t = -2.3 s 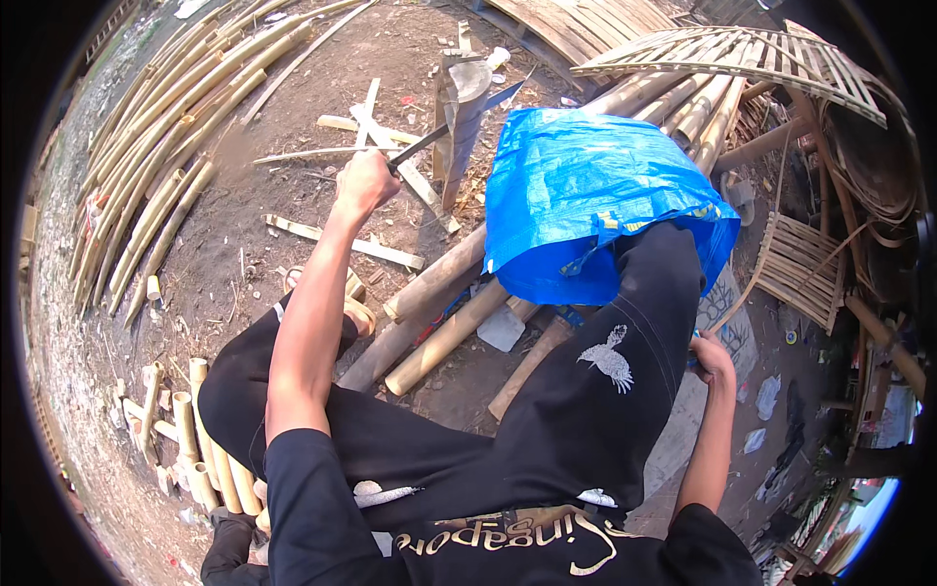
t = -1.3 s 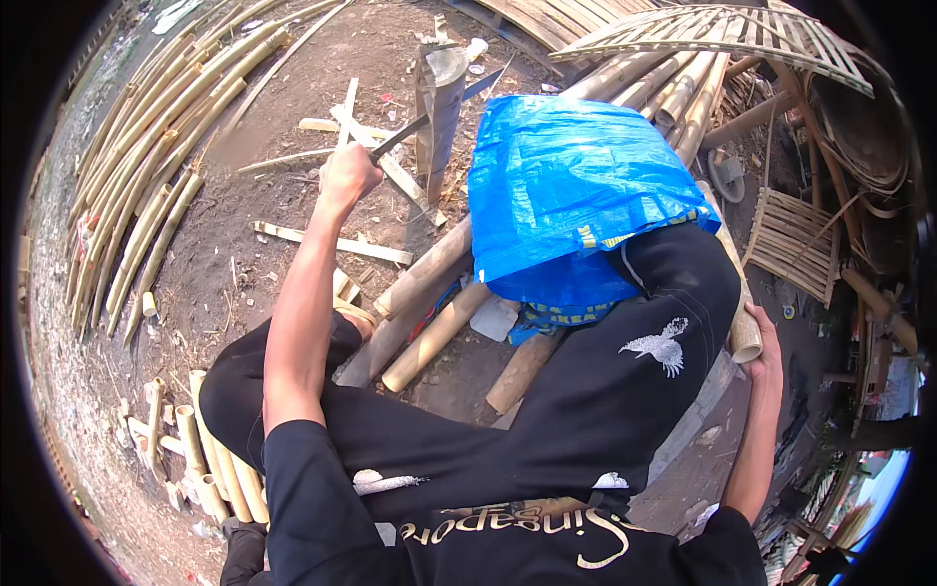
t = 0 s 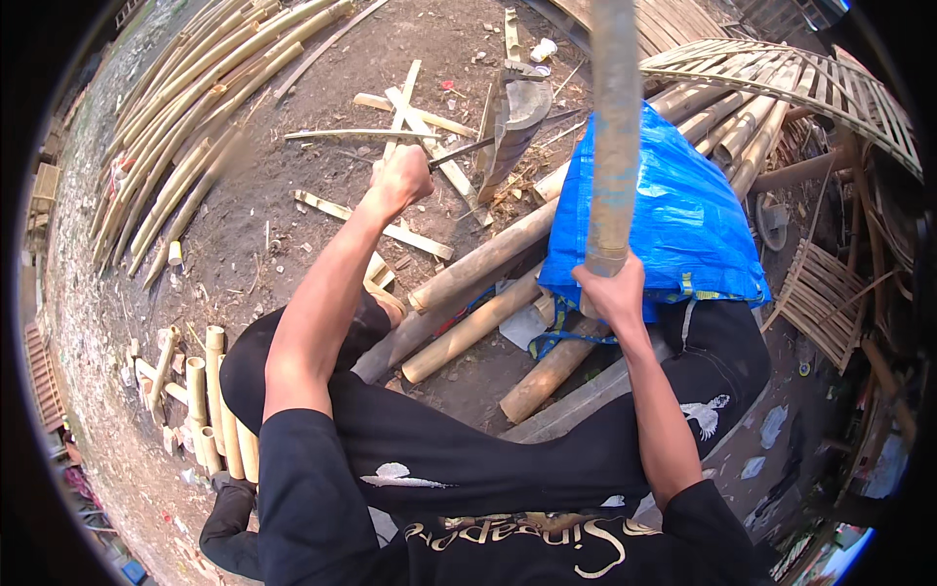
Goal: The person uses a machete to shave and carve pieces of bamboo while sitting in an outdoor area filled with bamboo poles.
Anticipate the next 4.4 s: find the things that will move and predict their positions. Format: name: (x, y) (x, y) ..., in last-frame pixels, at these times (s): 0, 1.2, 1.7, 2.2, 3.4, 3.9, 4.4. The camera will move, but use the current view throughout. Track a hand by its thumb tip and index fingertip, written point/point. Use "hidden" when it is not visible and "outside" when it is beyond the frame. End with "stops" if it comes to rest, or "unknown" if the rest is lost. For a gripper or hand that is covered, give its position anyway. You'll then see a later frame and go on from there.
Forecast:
machete with black handle: (466, 149) (473, 159) (435, 181) (455, 172) (462, 193) (452, 189) (348, 165)
round bamboo club: (615, 132) (788, 124) (528, 148) (540, 210) (637, 165) (633, 208) (508, 149)
wide bamboo section with dark interior: (512, 125) (526, 113) (460, 138) (496, 114) (518, 254) (513, 271) (513, 271)
left hand: (418, 177)/(410, 176) (430, 188)/(425, 187) (406, 206)/(405, 205) (425, 200)/(424, 200) (430, 225)/(427, 222) (430, 227)/(420, 226) (349, 215)/(343, 223)
right hand: (599, 250)/(612, 240) (661, 181)/(671, 179) (563, 278)/(575, 263) (535, 288)/(541, 285) (618, 275)/(623, 277) (602, 319)/(609, 320) (494, 181)/(504, 174)

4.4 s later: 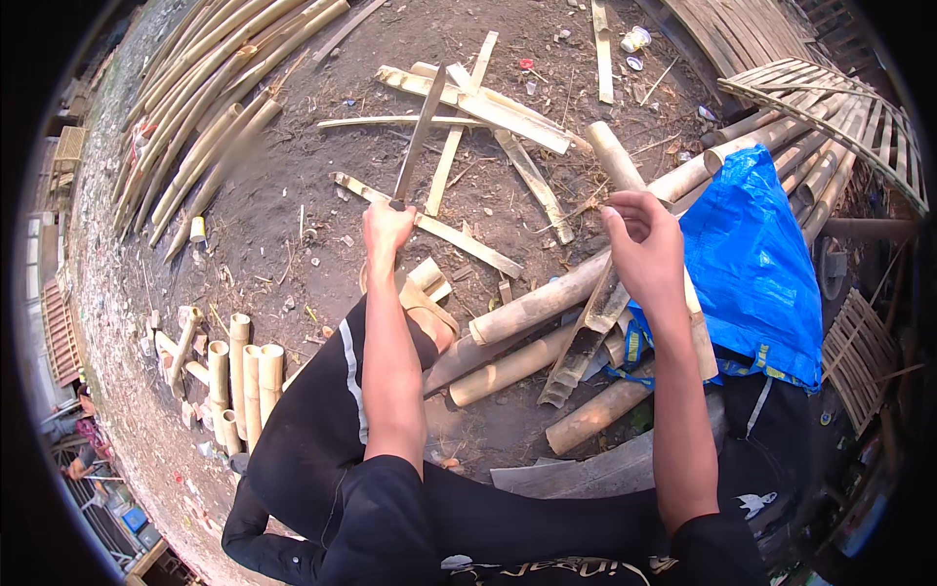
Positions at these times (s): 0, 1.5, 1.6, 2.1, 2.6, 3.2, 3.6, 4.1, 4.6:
machete with black handle: (416, 146) (422, 83) (434, 66) (583, 25) (567, 26) (702, 137) (681, 113) (639, 85) (650, 65)
round bamboo club: (644, 220) (644, 220) (644, 220) (644, 220) (644, 220) (644, 220) (644, 220) (625, 179) hidden
long bamboo slat: (476, 108) (473, 43) (511, 19) (661, 109) (670, 157) (669, 159) (660, 157) (641, 131) (644, 138)
left hand: (413, 209)/(404, 215) (417, 160)/(402, 187) (435, 135)/(415, 170) (557, 122)/(476, 147) (571, 144)/(478, 174) (645, 215)/(576, 231) (608, 183)/(560, 189) (528, 170)/(487, 168) (534, 134)/(509, 128)
right hand: (612, 218)/(621, 208) (558, 28)/(569, 28) outside (700, 80)/(711, 64) (709, 131)/(727, 117) (709, 112)/(758, 123) (689, 110)/(742, 110) (656, 282)/(674, 266) unknown

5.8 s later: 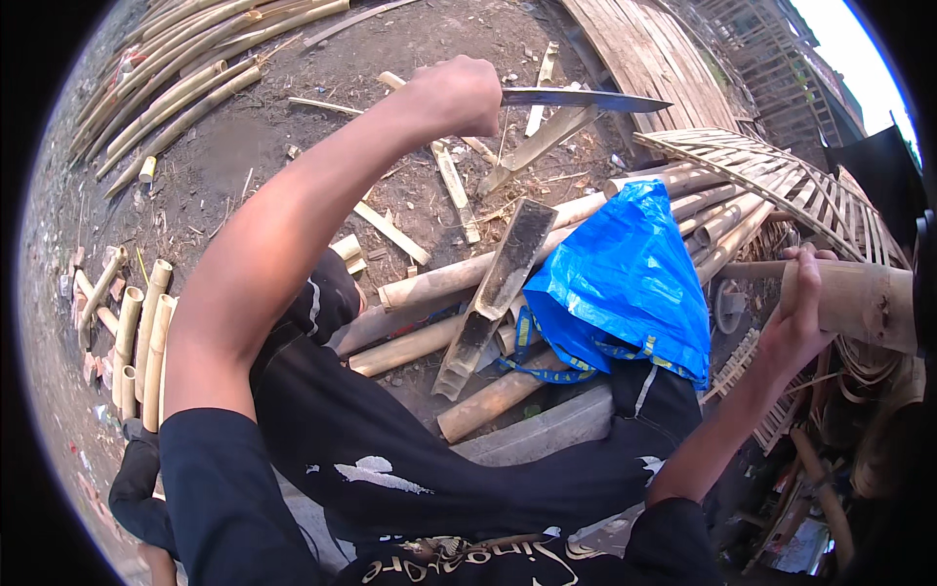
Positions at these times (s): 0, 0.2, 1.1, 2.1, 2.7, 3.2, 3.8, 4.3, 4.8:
machete with black handle: (542, 97) (524, 93) (519, 116) (521, 123) (512, 124) (493, 118) (494, 131) (506, 137) (477, 137)
round bamboo club: (871, 303) (642, 175) (629, 166) (797, 139) (602, 178) (849, 290) (648, 152) (675, 187) (687, 171)
long bamboo slat: (539, 144) (534, 140) (542, 139) (542, 138) (539, 130) (526, 120) (528, 122) (513, 155) (514, 113)
left hand: (475, 119)/(467, 112) (467, 109)/(464, 102) (468, 131)/(464, 124) (466, 138)/(465, 134) (455, 136)/(454, 131) (444, 141)/(439, 138) (447, 153)/(440, 152) (459, 157)/(448, 145) (423, 147)/(417, 143)
right hand: (800, 260)/(809, 248) (610, 314)/(607, 311) (601, 319)/(600, 312) (724, 304)/(726, 279) (573, 306)/(578, 303) (745, 238)/(764, 238) (634, 302)/(635, 290) (624, 249)/(640, 248) (656, 288)/(651, 281)

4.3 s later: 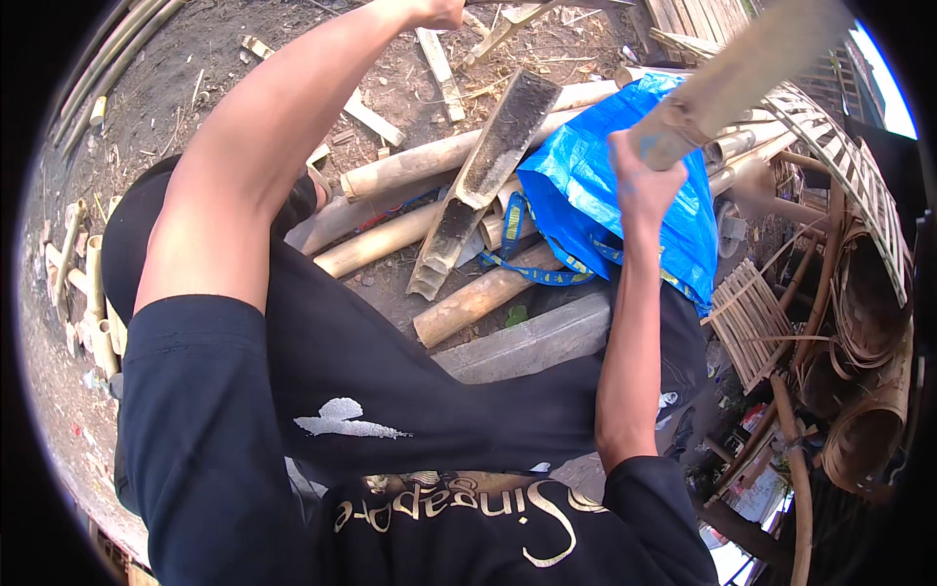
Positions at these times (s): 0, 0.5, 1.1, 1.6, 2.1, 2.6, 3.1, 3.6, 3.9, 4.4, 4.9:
machete with black handle: (505, 3) (468, 4) (455, 3) (445, 9) (480, 40) (477, 33) (463, 35) (456, 38) (457, 36) (454, 45) (452, 45)
round bamboo club: (732, 81) (745, 67) (556, 68) (880, 199) (598, 86) (780, 116) (610, 62) (562, 87) (697, 60) (602, 75) (557, 84)
long bamboo slat: (512, 23) outside (478, 24) (483, 0) (562, 19) (543, 7) outside outside outside outside outside
left hand: (445, 22)/(432, 10) (400, 15)/(393, 12) (420, 17)/(413, 2) (390, 18)/(386, 12) (430, 43)/(428, 41) (427, 51)/(421, 48) (413, 55)/(408, 54) (409, 55)/(403, 52) (403, 56)/(400, 54) (411, 64)/(409, 59) (410, 62)/(407, 57)
right hand: (650, 141)/(667, 145) (692, 195)/(682, 185) (536, 172)/(535, 176) (888, 194)/(884, 175) (572, 203)/(570, 203) (652, 174)/(658, 173) (607, 212)/(614, 205) (577, 219)/(590, 214) (635, 195)/(644, 192) (607, 212)/(611, 210) (570, 217)/(574, 217)

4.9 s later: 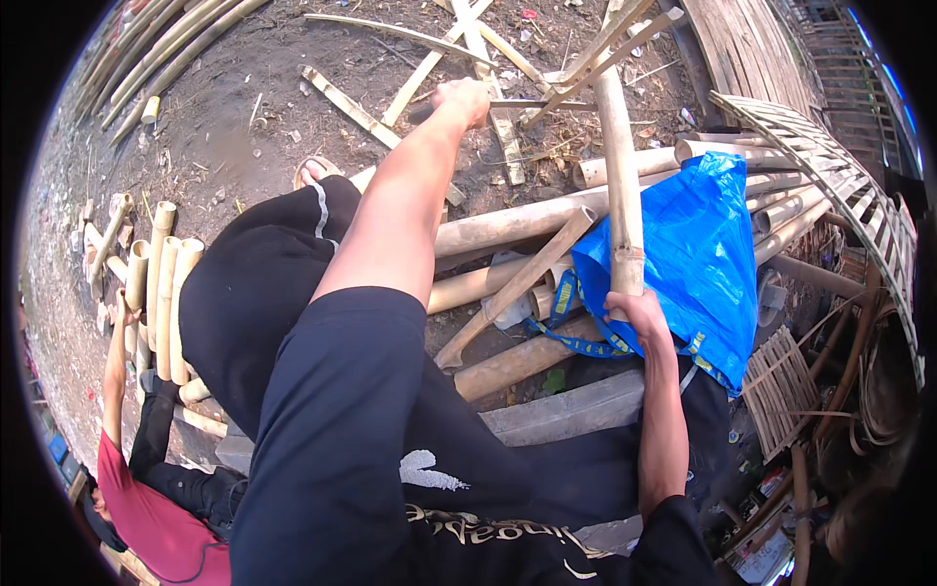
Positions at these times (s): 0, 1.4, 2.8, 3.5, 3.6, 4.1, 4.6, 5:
machete with black handle: (515, 104) (513, 106) (512, 122) (525, 128) (521, 128) (511, 135) (533, 25) outside
round bamboo club: (619, 161) (832, 168) (786, 187) (740, 186) (778, 193) (592, 165) (696, 220) (682, 214)
long bamboo slat: (603, 62) (548, 53) (614, 67) (578, 56) (578, 48) (605, 55) (574, 64) (574, 64)
left hand: (472, 118)/(469, 111) (468, 124)/(464, 118) (482, 138)/(477, 133) (495, 155)/(491, 148) (495, 156)/(490, 150) (489, 163)/(483, 154) (509, 66)/(492, 75) outside
right hand: (616, 303)/(620, 302) (713, 298)/(725, 282) (659, 277)/(667, 275) (691, 360)/(700, 354) (710, 368)/(719, 362) (646, 304)/(665, 294) (660, 371)/(667, 364) (646, 344)/(647, 338)

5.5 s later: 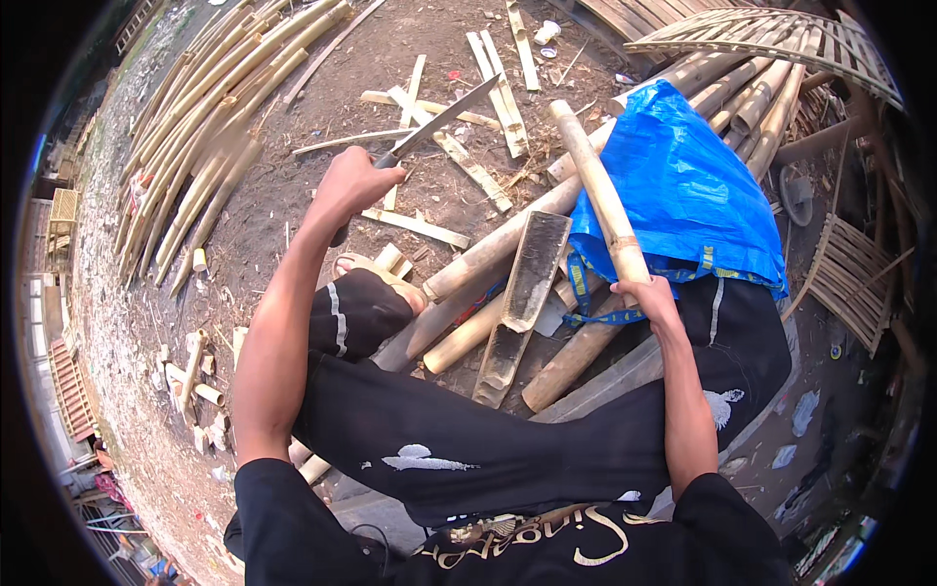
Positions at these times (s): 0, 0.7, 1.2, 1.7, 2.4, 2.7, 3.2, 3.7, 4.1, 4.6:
machete with black handle: (425, 132) (361, 160) (379, 111) (405, 105) (422, 99) (413, 99) (393, 150) (360, 121) (422, 133) (404, 71)
round bamboo club: (597, 190) (624, 198) stops
wide bamboo section with dark interior: (521, 305) (521, 305) (521, 305) (521, 305) (521, 305) (521, 305) (521, 305) (521, 305) (523, 312) (556, 208)
long bamboo slat: (499, 94) (499, 94) (473, 73) (499, 32) (527, 19) (510, 12) (570, 7) (458, 58) (426, 30) (426, 30)
narrow bamboo strip: (490, 94) (490, 94) (463, 76) (478, 37) (512, 16) outside (461, 175) stops
left hand: (398, 176)/(369, 190) (311, 207)/(293, 218) (352, 170)/(326, 182) (379, 171)/(353, 199) (403, 171)/(370, 195) (402, 165)/(367, 187) (371, 192)/(353, 195) (335, 163)/(312, 181) (391, 183)/(357, 202) (385, 141)/(347, 172)
right hand: (617, 288)/(623, 286) (523, 121)/(529, 121) (486, 90)/(490, 92) (507, 80)/(512, 74) (533, 71)/(538, 60) (535, 70)/(538, 57) (565, 39)/(573, 36) (534, 87)/(551, 88) (562, 249)/(569, 252) (595, 177)/(604, 177)

